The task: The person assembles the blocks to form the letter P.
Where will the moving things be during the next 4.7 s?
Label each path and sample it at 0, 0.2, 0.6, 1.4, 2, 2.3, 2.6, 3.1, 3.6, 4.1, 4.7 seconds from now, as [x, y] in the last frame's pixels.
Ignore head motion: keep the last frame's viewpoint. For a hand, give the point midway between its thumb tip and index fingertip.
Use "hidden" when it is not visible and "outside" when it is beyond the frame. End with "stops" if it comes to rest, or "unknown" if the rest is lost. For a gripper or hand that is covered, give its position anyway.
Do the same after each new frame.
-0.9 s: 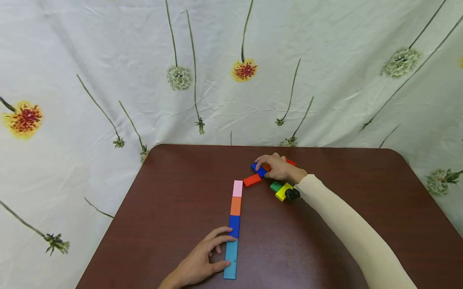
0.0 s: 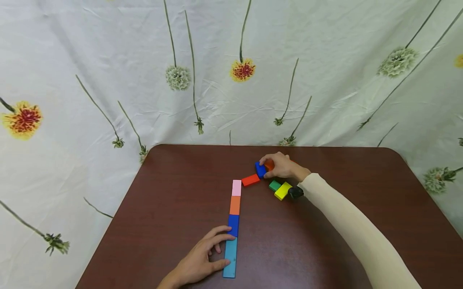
dark blue rectangular block: [260, 169] [260, 167] [253, 166] [240, 169] [239, 170] stops
right hand: [252, 170] [251, 168] [243, 166] [230, 170] [231, 169] [230, 170] [229, 171] [229, 172] [229, 173] [229, 173] [233, 169]

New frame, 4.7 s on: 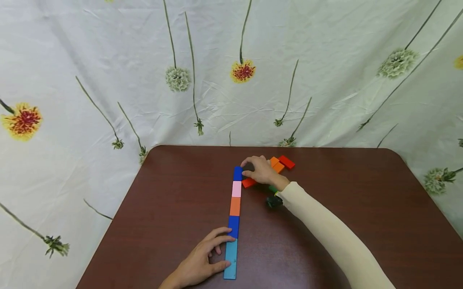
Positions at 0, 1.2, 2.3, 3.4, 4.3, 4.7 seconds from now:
red rectangular block: [249, 182] [251, 183] [255, 178] [252, 171] stops
right hand: [233, 170] [243, 184] [245, 180] [244, 174] stops

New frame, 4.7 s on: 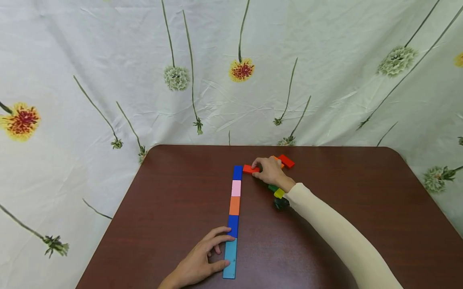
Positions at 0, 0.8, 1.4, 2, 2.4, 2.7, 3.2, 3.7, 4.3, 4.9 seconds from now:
orange rectangular block: hidden hidden hidden [277, 168] [279, 170] [280, 171] [279, 172] [277, 173] [270, 174] [268, 174]
right hand: [243, 172] [244, 170] [255, 168] [263, 169] [267, 170] [268, 170] [269, 172] [265, 172] [257, 173] [256, 173]

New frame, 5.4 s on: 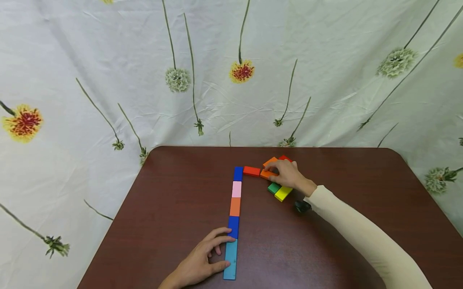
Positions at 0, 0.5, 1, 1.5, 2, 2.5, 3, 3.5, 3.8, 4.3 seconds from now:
right hand: [256, 174] [256, 174] [253, 173] [249, 173] [249, 172] [250, 172] [251, 172] [253, 169] [260, 166] [273, 164]

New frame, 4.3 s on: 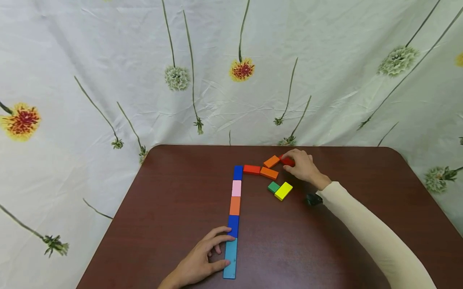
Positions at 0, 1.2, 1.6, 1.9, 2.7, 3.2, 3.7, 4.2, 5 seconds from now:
red rectangular block: [287, 161] [286, 166] [284, 173] [285, 177] [283, 185] stops
yellow rectangular block: [284, 191] [284, 191] [284, 191] [282, 195] [279, 203] stops
right hand: [273, 163] [276, 167] [276, 174] [277, 179] [274, 188] stops

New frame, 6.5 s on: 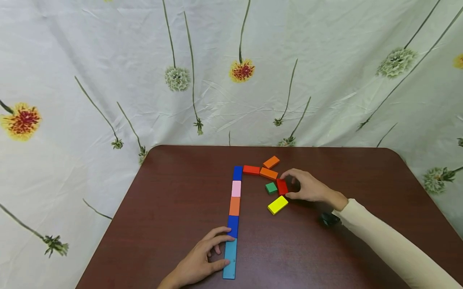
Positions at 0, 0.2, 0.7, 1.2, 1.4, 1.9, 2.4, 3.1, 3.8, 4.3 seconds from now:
small green block: [271, 188] [271, 188] [271, 188] [271, 188] [271, 188] [271, 188] [270, 188] [259, 194] stops
right hand: [274, 187] [274, 187] [274, 189] [272, 185] [269, 184] [262, 188] [259, 189] [248, 195] stops

